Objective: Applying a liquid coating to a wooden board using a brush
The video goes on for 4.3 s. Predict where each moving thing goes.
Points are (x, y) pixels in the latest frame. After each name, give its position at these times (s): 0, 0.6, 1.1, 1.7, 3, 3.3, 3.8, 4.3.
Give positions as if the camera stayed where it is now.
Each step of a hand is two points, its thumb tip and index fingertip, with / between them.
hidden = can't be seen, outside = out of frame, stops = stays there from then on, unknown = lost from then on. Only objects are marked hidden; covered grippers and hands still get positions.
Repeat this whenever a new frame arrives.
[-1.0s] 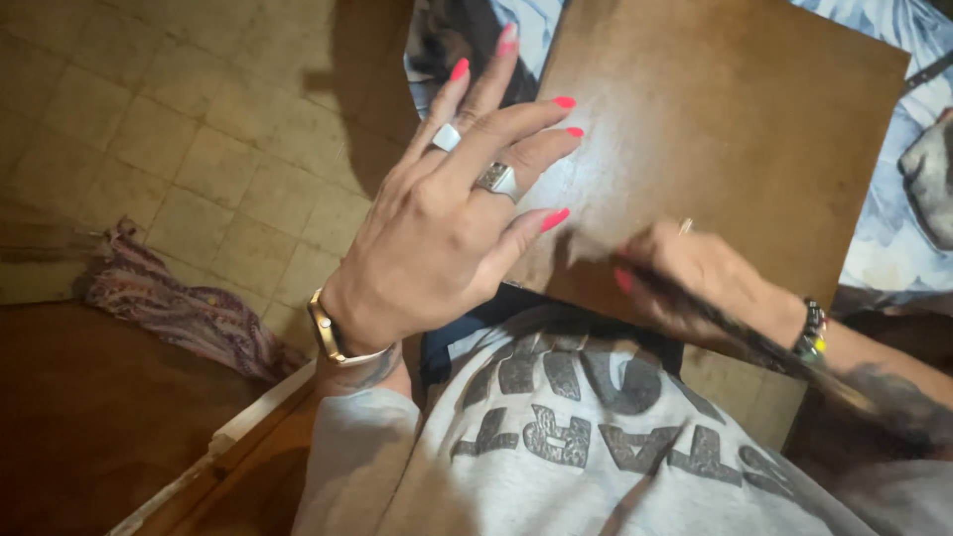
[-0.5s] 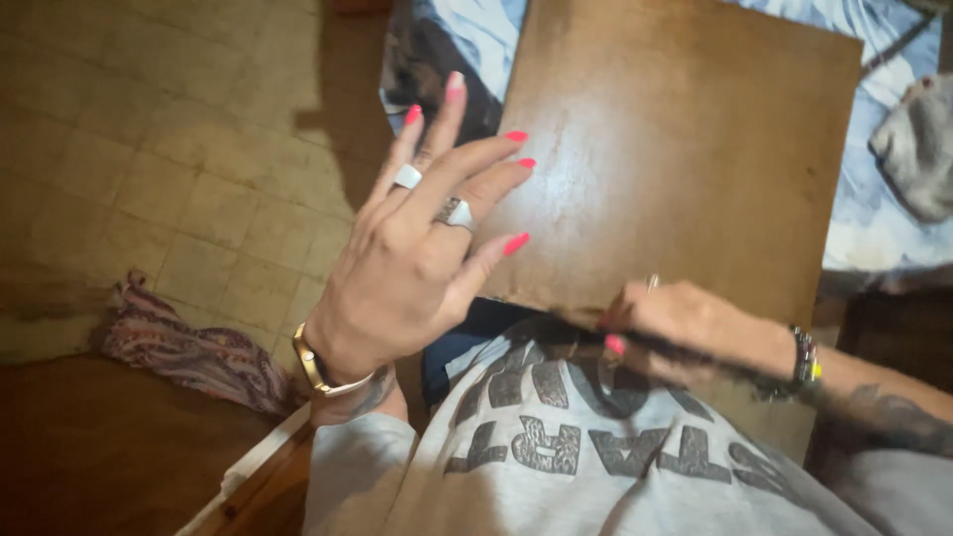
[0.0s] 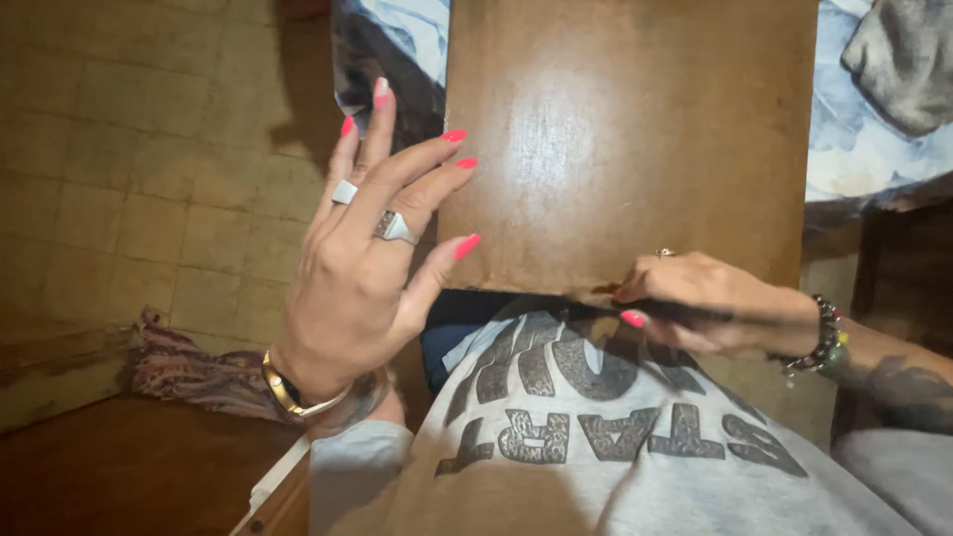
long black-handled paintbrush: (737, 323) (829, 303) (910, 305) outside outside outside outside outside
left hand: (469, 231)/(466, 171) (498, 229)/(505, 168) (552, 229)/(572, 170) (635, 239)/(662, 191) (698, 240)/(719, 198) (674, 229)/(694, 182) (657, 208)/(672, 166) (634, 205)/(646, 166)
right hand: (635, 314)/(635, 315) (710, 285)/(719, 289) (795, 286)/(799, 298) (888, 310)/(900, 323) outside/(952, 60) outside outside outside/(870, 7)

